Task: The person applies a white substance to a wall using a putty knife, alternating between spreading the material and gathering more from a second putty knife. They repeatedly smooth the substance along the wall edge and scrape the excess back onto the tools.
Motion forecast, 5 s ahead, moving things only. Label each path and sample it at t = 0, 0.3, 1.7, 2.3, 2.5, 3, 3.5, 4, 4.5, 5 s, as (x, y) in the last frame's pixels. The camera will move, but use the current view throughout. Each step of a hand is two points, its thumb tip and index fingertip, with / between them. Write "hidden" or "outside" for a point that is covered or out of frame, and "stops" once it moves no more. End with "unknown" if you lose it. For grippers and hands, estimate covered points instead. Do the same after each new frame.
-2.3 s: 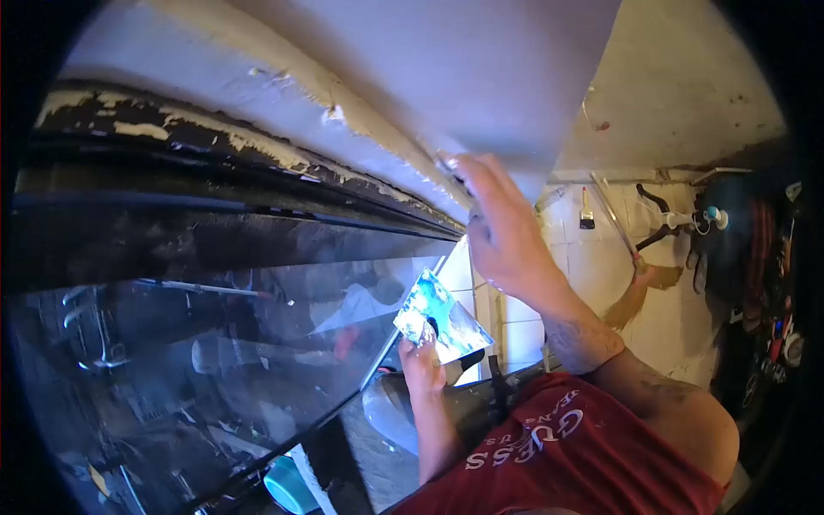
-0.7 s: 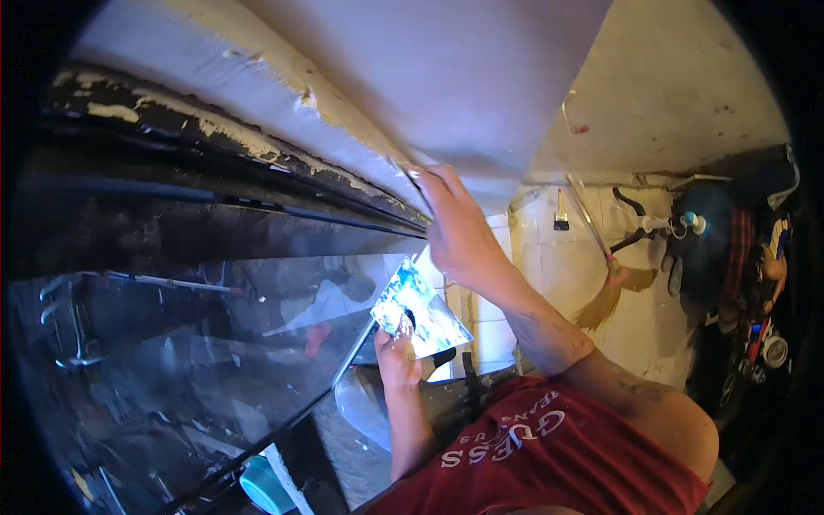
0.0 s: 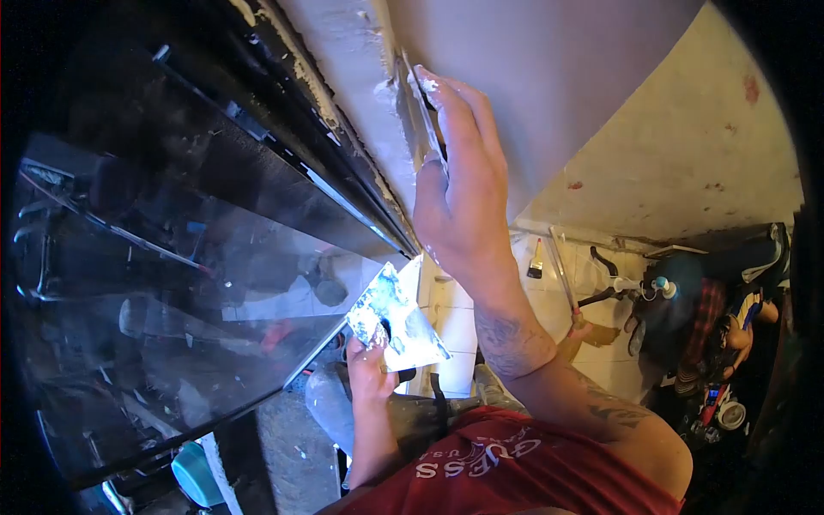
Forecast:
blue steel putty knife with a mound of white putty: (395, 319) (391, 320) (422, 338) (440, 335) (428, 303) (401, 313) (355, 334) (388, 367) (390, 354) (389, 339)
dark steel putty knife with white smears: (424, 113) (446, 124) (489, 350) (512, 331) (543, 272) (431, 160) (526, 260) (393, 239) (354, 173) (399, 153)
left hand: (387, 341)/(378, 317) (379, 339)/(371, 317) (416, 351)/(409, 330) (426, 348)/(423, 320) (414, 311)/(416, 291) (383, 325)/(390, 303) (339, 328)/(353, 314) (375, 368)/(383, 360) (379, 355)/(384, 345) (380, 343)/(384, 331)
right hand: (449, 155)/(432, 81) (457, 146)/(451, 85) (492, 354)/(470, 333) (523, 344)/(508, 323) (548, 297)/(540, 269) (461, 152)/(396, 121) (531, 268)/(532, 250) (440, 247)/(365, 242) (382, 175)/(320, 147) (430, 161)/(367, 136)

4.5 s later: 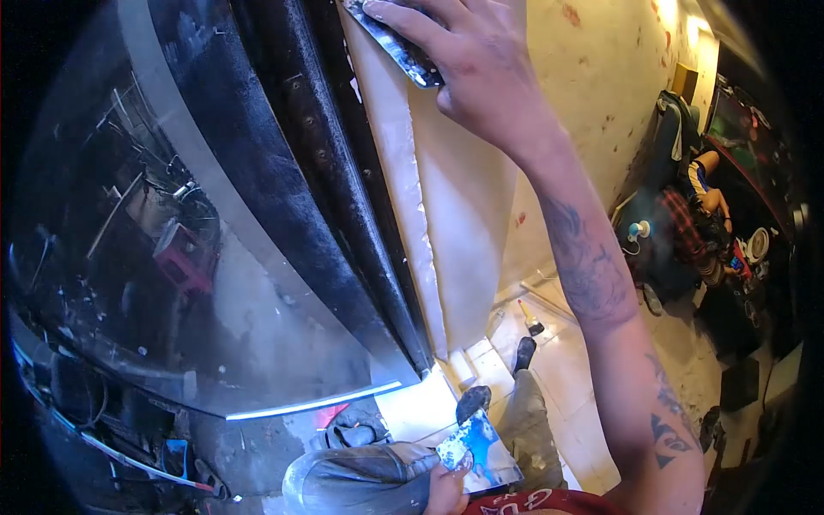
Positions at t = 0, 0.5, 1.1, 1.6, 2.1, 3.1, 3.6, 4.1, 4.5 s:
blue steel putty knife with a mound of white putty: (479, 454) (465, 444) (460, 434) (444, 437) (463, 428) (437, 399) (454, 391) (446, 415) (475, 445)
dark steel putty knife with white smears: (402, 45) (415, 73) (426, 118) (437, 185) (418, 27) (486, 249) (504, 411) (551, 217) (565, 390)
left hand: (467, 465)/(465, 450) (457, 455)/(452, 440) (452, 445)/(450, 432) (439, 444)/(439, 432) (456, 437)/(456, 424) (427, 410)/(428, 401) (443, 398)/(442, 388) (437, 425)/(435, 409) (463, 454)/(465, 438)
right hand: (426, 42)/outside (438, 84)/(390, 50) (429, 135)/(404, 108) (442, 205)/(417, 180) (439, 27)/outside (489, 270)/(473, 233) (503, 419)/(498, 396) (548, 245)/(551, 205) (557, 415)/(561, 385)

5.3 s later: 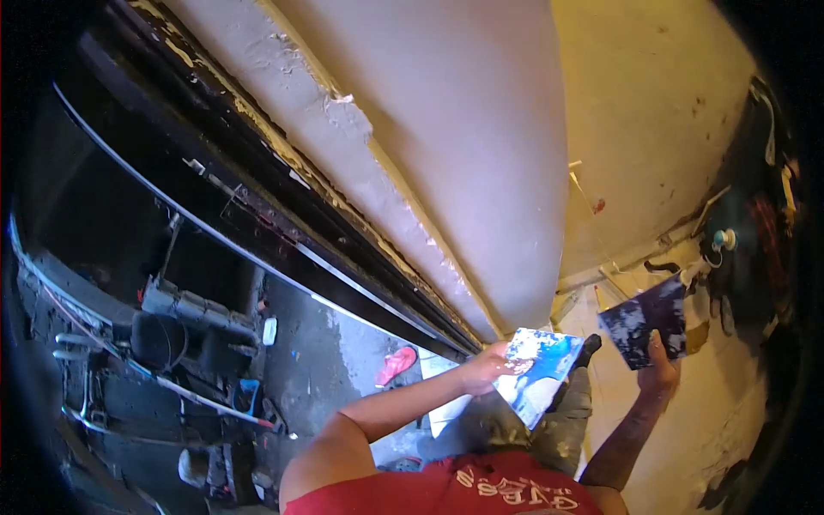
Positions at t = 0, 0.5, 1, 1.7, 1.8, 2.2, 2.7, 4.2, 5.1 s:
blue steel putty knife with a mound of white putty: (537, 372) (476, 399) (487, 388) (519, 386) (504, 388) (469, 393) stops
dark steel putty knife with white smears: (646, 323) (592, 274) (541, 246) (619, 332) (608, 306) (516, 248) (438, 232) (411, 214) (396, 192)
left hand: (525, 368)/(538, 356) (466, 400)/(479, 384) (475, 392)/(483, 379) (508, 384)/(514, 373) (496, 389)/(503, 376) (455, 398)/(460, 383) stops
right hand: (653, 339)/(668, 315) (565, 311)/(601, 269) (520, 258)/(516, 234) (608, 344)/(609, 334) (591, 324)/(594, 311) (474, 242)/(484, 209) (401, 235)/(419, 188) (380, 216)/(392, 166) (364, 200)/(379, 141)

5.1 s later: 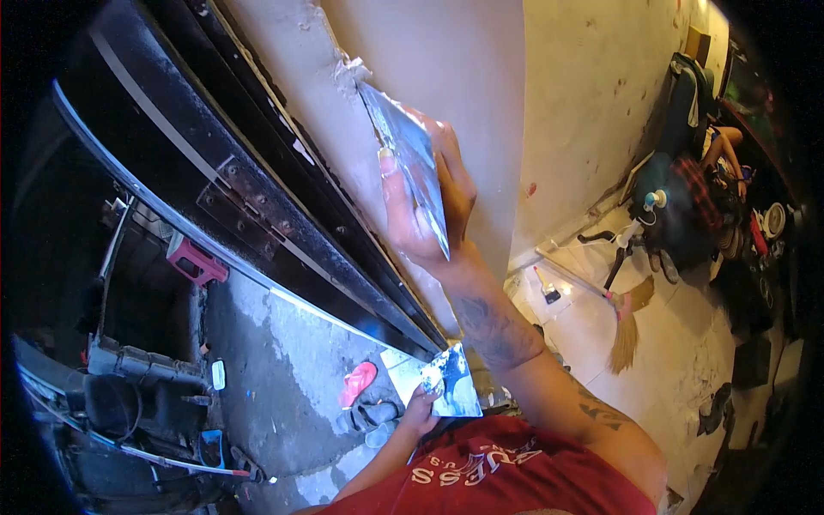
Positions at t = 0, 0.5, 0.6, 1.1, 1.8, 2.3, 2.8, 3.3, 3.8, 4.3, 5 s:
blue steel putty knife with a mound of white putty: (449, 384) (451, 384) (452, 383) (450, 383) (452, 384) (453, 384) (453, 383) (452, 384) (473, 381) (558, 328) (556, 352)
dark steel putty knife with white smears: (411, 164) (410, 160) (409, 159) (419, 160) (357, 167) (391, 150) (383, 137) (466, 98) (599, 275) (611, 348) (594, 314)
left hand: (441, 391)/(441, 378) (442, 390)/(440, 377) (441, 390)/(440, 376) (442, 390)/(440, 379) (442, 391)/(440, 379) (441, 392)/(441, 378) (441, 393)/(442, 379) (442, 392)/(442, 379) (466, 382)/(467, 371) (542, 328)/(545, 323) (539, 356)/(544, 337)
right hand: (371, 177)/(396, 111) (366, 169)/(389, 109) (366, 170)/(387, 108) (370, 169)/(395, 111) (369, 162)/(384, 102) (366, 154)/(389, 95) (369, 152)/(388, 91) (418, 128)/(424, 89) (581, 284)/(589, 275) (626, 342)/(618, 324) (598, 339)/(577, 325)

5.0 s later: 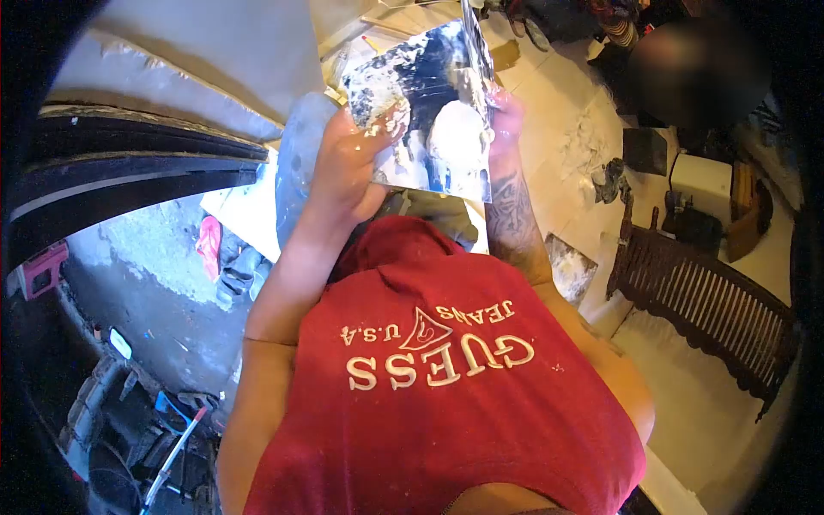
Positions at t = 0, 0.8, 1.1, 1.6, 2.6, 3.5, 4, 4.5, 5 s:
blue steel putty knife with a mound of white putty: (422, 113) (359, 170) (345, 171) (302, 179) (287, 183) (303, 202) (294, 180) (290, 183) (316, 212)
dark steel putty knife with white smears: (478, 51) (548, 99) (501, 47) hidden hidden hidden hidden hidden hidden
left hand: (392, 127)/(393, 93) (346, 174)/(337, 150) (334, 178)/(330, 154) (296, 192)/(289, 164) (277, 197)/(274, 174) (283, 195)/(279, 172) (283, 187)/(281, 168) (282, 194)/(278, 171) (288, 188)/(284, 167)
right hand: (493, 88)/(448, 70) (558, 117)/(548, 85) (534, 57)/(520, 24) unknown

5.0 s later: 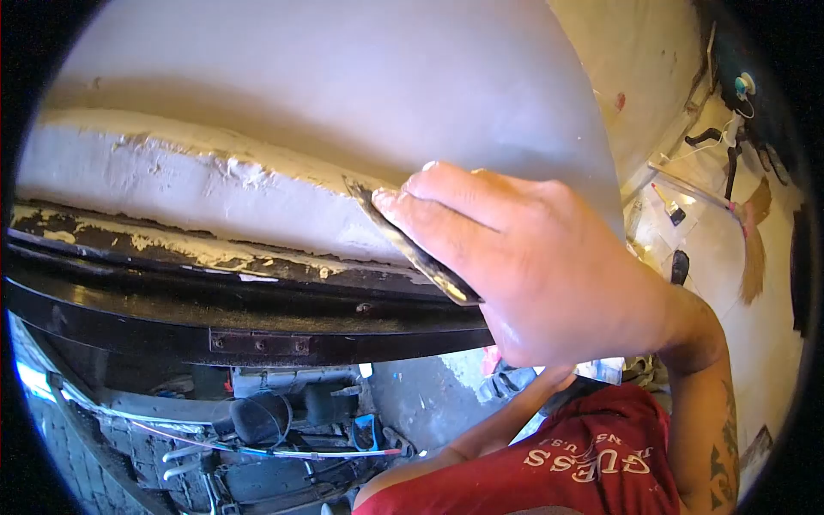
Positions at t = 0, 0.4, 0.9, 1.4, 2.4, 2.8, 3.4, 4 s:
blue steel putty knife with a mound of white putty: (601, 371) (603, 342) (599, 356) (589, 346) (588, 347) (590, 346) (610, 305) (632, 309)
dark steel putty knife with white smears: (415, 247) (539, 205) (193, 159) (274, 166) (182, 217) (385, 208) (660, 367) (658, 366)
left hand: (589, 346)/(590, 328) (597, 342)/(598, 322) (592, 357)/(594, 340) (581, 351)/(583, 333) (582, 352)/(584, 334) (583, 351)/(585, 335) (605, 308)/(607, 292) (633, 309)/(634, 296)
right hand: (499, 271)/(416, 212) (545, 236)/(502, 167) (246, 146)/(148, 185) (336, 171)/(234, 196) (206, 191)/(127, 221) (410, 239)/(343, 238) (672, 386)/(657, 357) (677, 380)/(659, 356)

